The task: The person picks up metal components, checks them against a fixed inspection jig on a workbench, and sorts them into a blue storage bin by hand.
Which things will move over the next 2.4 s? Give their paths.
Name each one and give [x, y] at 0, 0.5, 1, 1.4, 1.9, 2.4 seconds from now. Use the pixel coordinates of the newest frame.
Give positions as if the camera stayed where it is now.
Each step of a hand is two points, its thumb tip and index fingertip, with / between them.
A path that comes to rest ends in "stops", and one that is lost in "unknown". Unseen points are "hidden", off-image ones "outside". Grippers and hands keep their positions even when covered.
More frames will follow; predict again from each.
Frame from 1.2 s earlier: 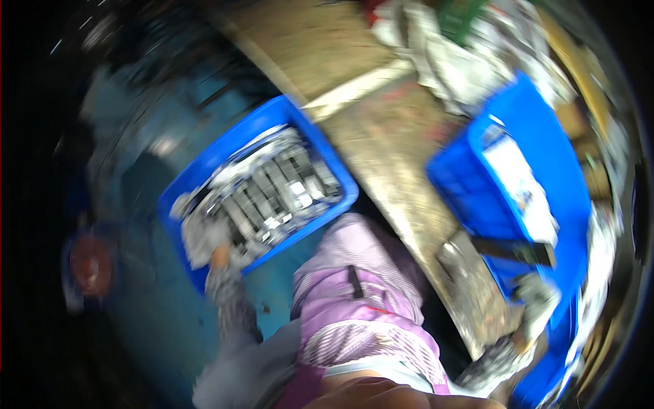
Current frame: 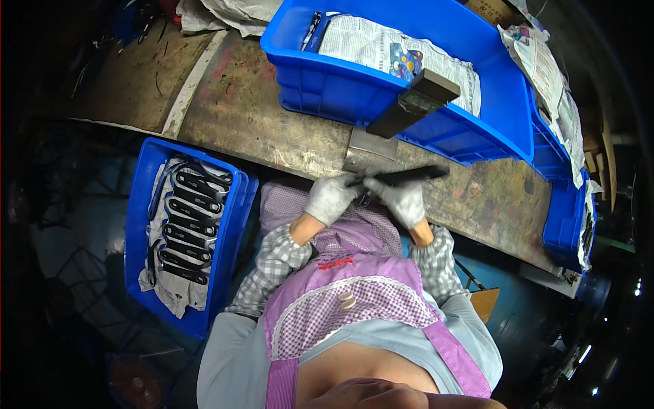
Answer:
black pan handle with metal bracket: [403, 177] [397, 136] [389, 130] [392, 128] [180, 272] [187, 271]
left hand: [354, 184]/[356, 174] [334, 157]/[330, 151] [359, 167]/[339, 159] [356, 165]/[345, 164] [181, 283]/[176, 280] [185, 276]/[172, 270]
right hand: [364, 178]/[365, 162] [371, 147]/[376, 138] [378, 156]/[382, 139] [368, 153]/[368, 144] [366, 172]/[349, 164] [441, 41]/[428, 33]

